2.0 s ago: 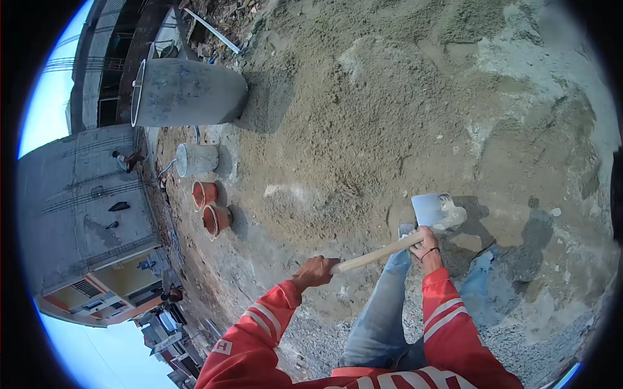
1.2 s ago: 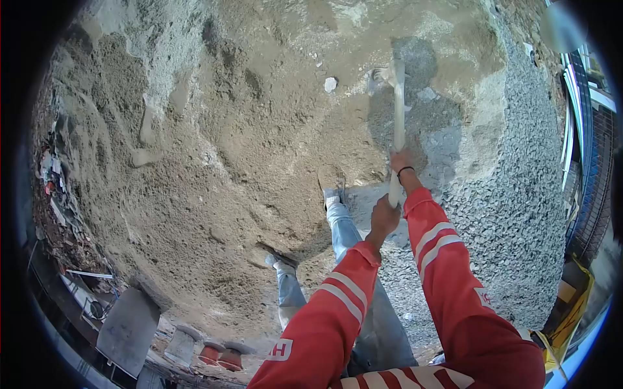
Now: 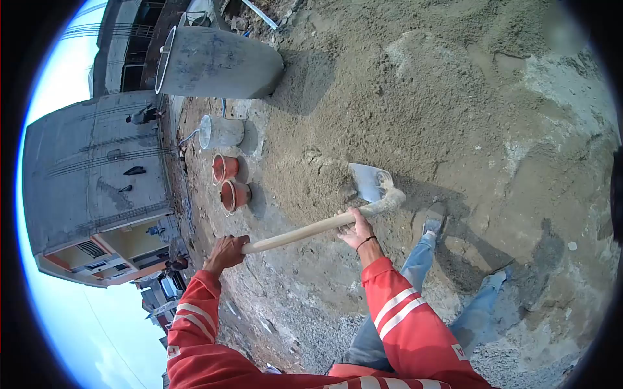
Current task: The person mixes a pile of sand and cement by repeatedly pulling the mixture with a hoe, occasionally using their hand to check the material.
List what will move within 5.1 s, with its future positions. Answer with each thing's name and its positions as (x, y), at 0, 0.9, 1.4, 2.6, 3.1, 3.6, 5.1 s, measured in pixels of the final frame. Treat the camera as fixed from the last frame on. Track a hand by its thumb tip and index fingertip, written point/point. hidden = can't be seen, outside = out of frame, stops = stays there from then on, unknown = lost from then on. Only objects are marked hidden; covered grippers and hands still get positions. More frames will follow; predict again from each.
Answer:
hoe with wooden handle and metal blade: (339, 220) hidden (598, 292) (370, 234) hidden (558, 290) (601, 216)

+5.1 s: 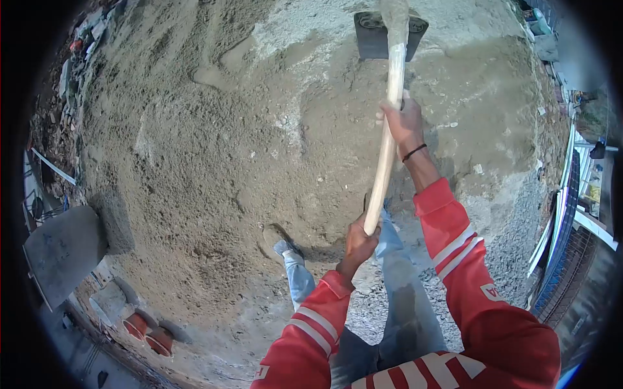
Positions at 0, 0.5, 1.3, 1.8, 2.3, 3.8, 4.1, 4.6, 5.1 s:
hoe with wooden handle and metal blade: (395, 92) (434, 110) (341, 191) (195, 295) (350, 95) (215, 280) (195, 262) (282, 157) (330, 192)
left hand: (380, 225)/(380, 218) (436, 162)/(432, 162) (311, 247)/(305, 237) (182, 357)/(180, 352) (372, 205)/(369, 201) (207, 338)/(203, 332) (217, 337)/(213, 331) (328, 217)/(322, 214) (364, 261)/(353, 258)
right hand: (383, 99)/(388, 94) (424, 130)/(429, 132) (349, 159)/(349, 164) (187, 281)/(190, 280) (340, 102)/(353, 96) (217, 243)/(222, 246) (184, 267)/(188, 266) (289, 176)/(298, 164) (334, 218)/(343, 209)

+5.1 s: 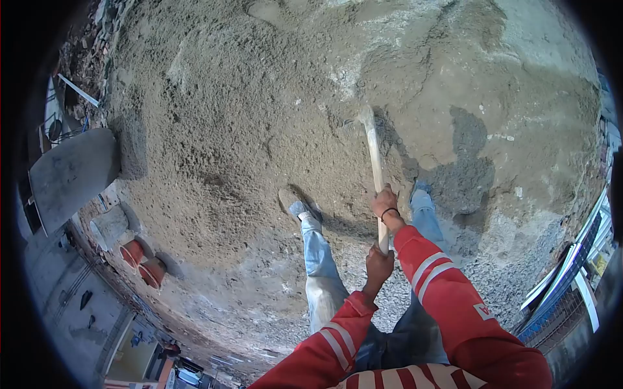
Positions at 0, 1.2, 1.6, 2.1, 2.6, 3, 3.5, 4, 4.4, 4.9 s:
hoe with wooden handle and metal blade: (376, 165) (207, 196) (301, 37) (416, 67) (403, 142) (379, 201) (294, 229) (185, 267) (342, 241) (368, 254)
left hand: (389, 249)/(379, 242) (206, 278)/(202, 270) (341, 173)/(341, 168) (437, 135)/(438, 134) (411, 212)/(411, 212) (388, 266)/(388, 269) (275, 285)/(275, 281) (182, 330)/(178, 324) (297, 308)/(293, 300) (345, 302)/(339, 293)
right hand: (372, 194)/(384, 187) (194, 196)/(198, 196) (287, 56)/(305, 41) (422, 104)/(426, 102) (395, 189)/(410, 178) (365, 242)/(378, 234) (306, 204)/(306, 208) (174, 280)/(178, 279) (327, 245)/(333, 239) (353, 267)/(356, 268)

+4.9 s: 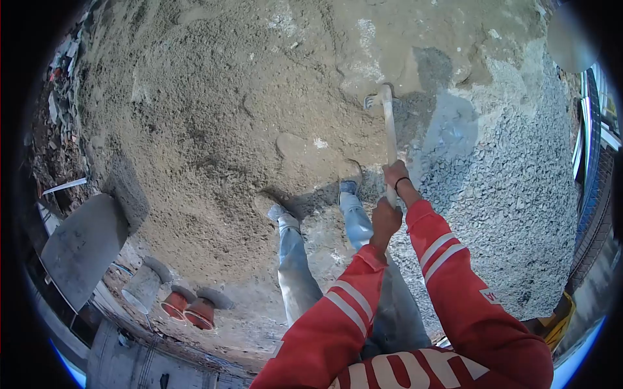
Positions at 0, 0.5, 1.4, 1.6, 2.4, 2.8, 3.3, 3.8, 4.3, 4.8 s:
hoe with wooden handle and metal blade: (390, 136) (281, 210) (347, 90) (423, 29) (396, 102) (261, 189) (241, 216) (405, 39) (372, 90) (267, 165)
left hand: (398, 204)/(386, 197) (262, 287)/(257, 275) (345, 209)/(337, 214) (434, 107)/(433, 108) (410, 149)/(409, 151) (259, 282)/(255, 281) (246, 314)/(238, 311) (418, 89)/(418, 88) (391, 150)/(391, 153) (275, 229)/(279, 228)
right hand: (385, 165)/(389, 167) (286, 174)/(292, 180) (336, 105)/(343, 102) (412, 54)/(427, 50) (385, 125)/(392, 127) (258, 170)/(263, 173) (227, 229)/(230, 229) (404, 64)/(415, 56) (367, 130)/(381, 117) (259, 173)/(267, 173)

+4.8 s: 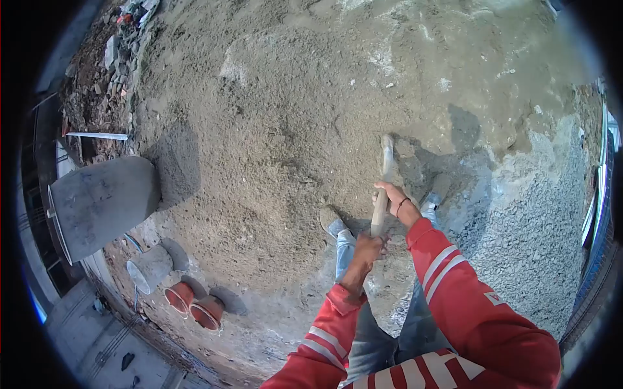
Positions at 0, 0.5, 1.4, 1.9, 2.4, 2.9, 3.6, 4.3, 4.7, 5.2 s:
hoe with wooden handle and metal blade: (386, 180) (274, 240) (402, 178) (374, 200) (288, 252) (431, 123) (434, 191) (412, 253) (340, 275) (352, 238)
left hand: (385, 234)/(386, 235) (256, 328)/(251, 324) (427, 236)/(426, 237) (372, 249)/(374, 249) (277, 337)/(270, 334) (444, 180)/(438, 173) (430, 256)/(430, 255) (402, 298)/(397, 294) (298, 339)/(295, 333) (328, 316)/(321, 314)
right hand: (373, 185)/(375, 187) (260, 255)/(262, 255) (402, 213)/(412, 194) (366, 203)/(368, 206) (275, 275)/(278, 275) (422, 143)/(432, 137) (440, 225)/(445, 218) (398, 270)/(397, 273) (327, 271)/(329, 272) (341, 253)/(345, 250)

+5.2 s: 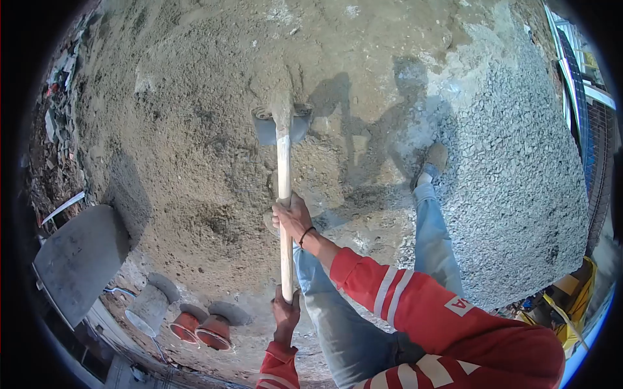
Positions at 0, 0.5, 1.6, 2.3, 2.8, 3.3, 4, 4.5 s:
hoe with wooden handle and metal blade: (284, 183) (391, 129) (310, 300) (295, 386) (544, 273) (563, 122) hidden hidden
left hand: (297, 289)/(288, 289) (413, 199)/(408, 192) (283, 381)/(278, 368) outside (494, 299)/(506, 268) outside unknown
right hand: (273, 203)/(278, 199) (387, 142)/(398, 138) (320, 242)/(325, 245) (357, 349)/(353, 334) (553, 245)/(550, 250) (562, 127)/(560, 133) unknown

